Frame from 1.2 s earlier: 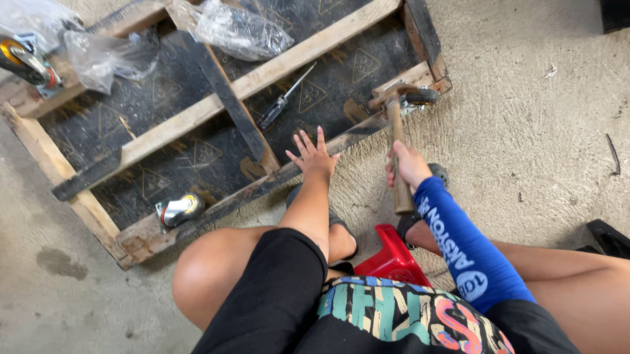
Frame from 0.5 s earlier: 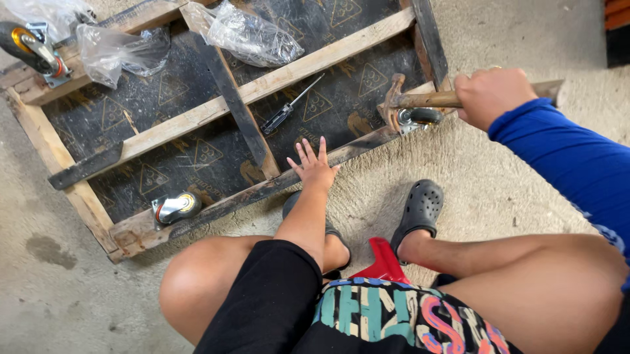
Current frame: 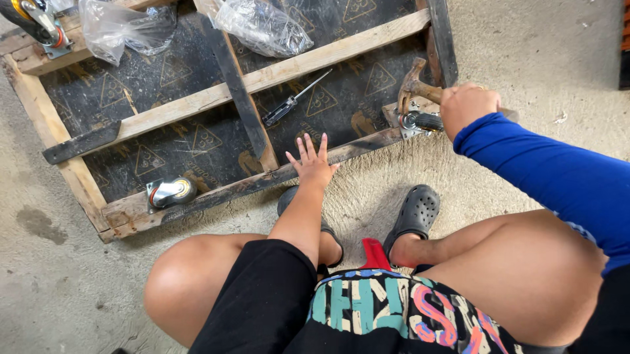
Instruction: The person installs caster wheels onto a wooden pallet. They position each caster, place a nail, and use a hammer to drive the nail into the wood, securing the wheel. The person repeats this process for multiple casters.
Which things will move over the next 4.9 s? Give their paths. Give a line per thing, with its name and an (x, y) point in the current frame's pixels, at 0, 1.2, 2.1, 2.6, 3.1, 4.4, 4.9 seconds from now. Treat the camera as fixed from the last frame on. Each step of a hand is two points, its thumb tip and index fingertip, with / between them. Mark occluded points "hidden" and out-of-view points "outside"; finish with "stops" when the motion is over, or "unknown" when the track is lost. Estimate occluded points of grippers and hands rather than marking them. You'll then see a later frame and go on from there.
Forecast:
claw hammer with wooden handle: (441, 97) (424, 111) (419, 113) (399, 118) (380, 80) (371, 105) (358, 107)
left hand: (340, 165)/(324, 133) (345, 161)/(328, 127) (345, 161)/(327, 129) (343, 163)/(325, 130) (340, 164)/(323, 132) (293, 89)/(317, 83) (276, 110)/(288, 103)
right hand: (453, 108)/(459, 96) (429, 133)/(413, 120) (409, 170)/(410, 140) (385, 161)/(379, 149) (347, 84)/(360, 85) (305, 112)/(316, 104) (288, 127)/(296, 119)

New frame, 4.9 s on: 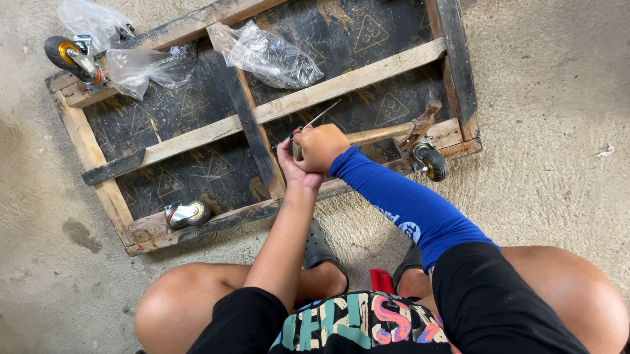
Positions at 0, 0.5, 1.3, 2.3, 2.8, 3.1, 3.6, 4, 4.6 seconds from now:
claw hammer with wooden handle: (368, 137) (376, 104) (426, 131) (434, 160) (404, 160) (439, 172) (428, 174) (422, 173) (448, 156)
left hand: (287, 139)/(299, 132) (315, 101)/(340, 89) (405, 104)/(424, 110) (350, 205)/(339, 174) stops
right hand: (296, 157)/(304, 148) (339, 109)/(343, 100) (466, 166)/(470, 157) (422, 198)/(436, 193) (406, 201)/(419, 191) (414, 207)/(420, 205) (417, 199)/(421, 196) (417, 199)/(420, 198) (425, 193)/(431, 191)

